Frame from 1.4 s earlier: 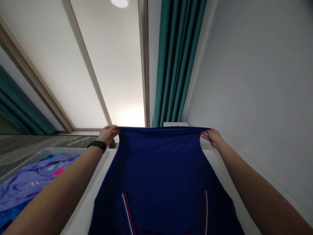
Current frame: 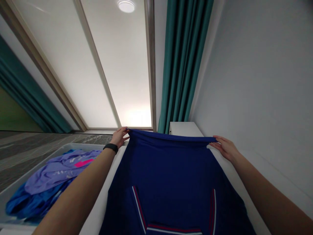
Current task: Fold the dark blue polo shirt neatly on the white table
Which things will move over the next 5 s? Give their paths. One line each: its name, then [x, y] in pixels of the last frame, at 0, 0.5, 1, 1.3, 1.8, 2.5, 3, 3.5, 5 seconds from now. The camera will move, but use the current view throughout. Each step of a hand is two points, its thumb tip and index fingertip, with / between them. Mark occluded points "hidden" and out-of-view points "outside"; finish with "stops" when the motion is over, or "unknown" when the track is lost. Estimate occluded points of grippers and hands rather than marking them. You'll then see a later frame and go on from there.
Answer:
dark blue polo shirt: [174, 189] [175, 197] [172, 197] [172, 195] [174, 193] [174, 196] [177, 193] [175, 195] [171, 202]
left hand: [127, 128]/[127, 127] [123, 149]/[123, 148] [127, 149]/[128, 147] [129, 132]/[131, 130] [128, 135]/[127, 132] [123, 159]/[123, 154] [130, 139]/[129, 138] [128, 144]/[129, 143] [121, 157]/[121, 156]
right hand: [214, 138]/[214, 137] [221, 157]/[217, 155] [219, 156]/[214, 154] [218, 146]/[216, 145] [220, 149]/[218, 148] [221, 161]/[218, 157] [218, 162]/[217, 158] [219, 161]/[217, 158] [222, 165]/[217, 162]

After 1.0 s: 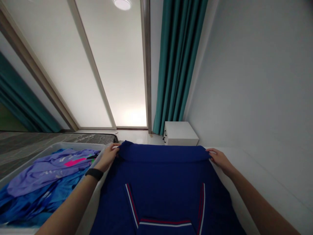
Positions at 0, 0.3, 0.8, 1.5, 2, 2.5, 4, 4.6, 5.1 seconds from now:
dark blue polo shirt: [165, 193] [165, 191] [167, 189] [167, 192] [170, 190] [168, 191] [164, 198] stops
left hand: [122, 148]/[122, 145] [124, 130]/[125, 128] [122, 134]/[121, 131] [117, 157]/[117, 152] [125, 138]/[124, 137] [122, 143]/[123, 142] [115, 156]/[115, 155] [112, 158]/[115, 156] [110, 160]/[113, 159]
right hand: [209, 153]/[205, 151] [209, 144]/[207, 143] [210, 147]/[209, 146] [211, 158]/[209, 154] [209, 159]/[209, 156] [210, 158]/[208, 156] [212, 162]/[208, 159] stops

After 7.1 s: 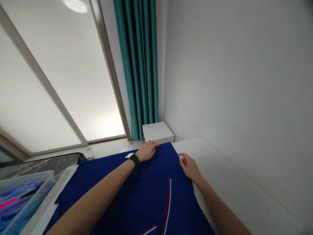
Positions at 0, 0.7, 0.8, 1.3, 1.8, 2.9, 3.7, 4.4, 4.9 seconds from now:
dark blue polo shirt: [134, 199] [140, 185] [140, 185] [140, 187] [141, 188] [133, 195] [133, 196] [131, 202] [130, 206]
left hand: [155, 148]/[159, 148] [168, 144]/[171, 145] [169, 143]/[171, 145] [169, 143]/[171, 145] [170, 142]/[172, 144] [171, 166]/[174, 163] [163, 170]/[167, 170] [152, 175]/[157, 170] [126, 185]/[127, 181]
right hand: [180, 159]/[177, 155] [176, 162]/[172, 161] [178, 160]/[174, 159] [181, 160]/[178, 158] [183, 163]/[181, 162] [181, 160]/[180, 159] [184, 164]/[181, 164] [184, 159]/[180, 159] [153, 157]/[151, 152]

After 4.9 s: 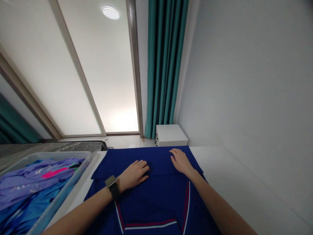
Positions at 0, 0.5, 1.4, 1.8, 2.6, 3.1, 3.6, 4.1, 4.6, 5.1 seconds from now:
dark blue polo shirt: [152, 196] [152, 197] [152, 197] [152, 197] [147, 202] [147, 194] [148, 193] [147, 193] [147, 189] [146, 192]
left hand: [148, 177]/[149, 173] [140, 174]/[142, 176] [123, 177]/[127, 175] [113, 178]/[118, 176] [76, 172]/[82, 163] [71, 174]/[78, 166] [87, 173]/[95, 167] [96, 177]/[101, 172] stops
right hand: [172, 156]/[170, 152] [171, 157]/[169, 152] [162, 160]/[162, 153] [139, 170]/[139, 159] [110, 176]/[110, 176] [100, 174]/[100, 174] [99, 180]/[100, 180] [112, 151]/[108, 151] [110, 152]/[108, 155] [107, 152]/[106, 152]

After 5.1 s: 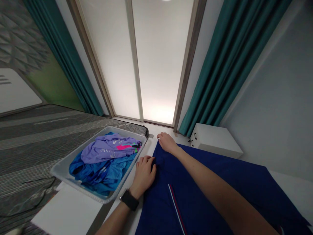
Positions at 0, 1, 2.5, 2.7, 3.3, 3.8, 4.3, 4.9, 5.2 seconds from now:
dark blue polo shirt: [208, 204] [217, 216] [213, 219] [212, 219] [215, 223] [211, 217] [211, 217] [208, 206] [209, 203]
left hand: [154, 164]/[156, 159] [154, 165]/[159, 161] [152, 160]/[151, 156] [150, 160]/[151, 158] [160, 163]/[160, 158] [166, 173]/[163, 160] [188, 166]/[189, 154] [164, 141]/[165, 140] [161, 140]/[160, 141]
right hand: [159, 140]/[157, 139] [204, 179]/[197, 168] [294, 205]/[300, 215] [300, 207]/[296, 205] [302, 205]/[291, 197] [257, 197]/[251, 180] [235, 172]/[232, 160] [261, 165]/[252, 161] [261, 165]/[257, 168]

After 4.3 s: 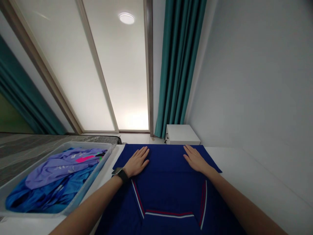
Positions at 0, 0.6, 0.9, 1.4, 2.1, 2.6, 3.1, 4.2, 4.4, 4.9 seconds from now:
dark blue polo shirt: [169, 193] [169, 189] [170, 186] [170, 186] [169, 188] [169, 195] [169, 187] [173, 219] [171, 212] [171, 211]
left hand: [149, 160]/[150, 150] [130, 145]/[133, 144] [128, 145]/[128, 146] [128, 143]/[128, 143] [126, 142]/[126, 142] [124, 141]/[122, 141] [124, 136]/[124, 134] [94, 205]/[94, 202] [96, 214]/[92, 221] [97, 214]/[99, 206]
right hand: [184, 155]/[182, 147] [201, 146]/[197, 145] [201, 146]/[200, 149] [202, 145]/[201, 147] [205, 143]/[203, 142] [210, 142]/[210, 141] [208, 138]/[208, 137] [255, 205]/[252, 201] [255, 214]/[252, 217] [249, 212]/[245, 200]

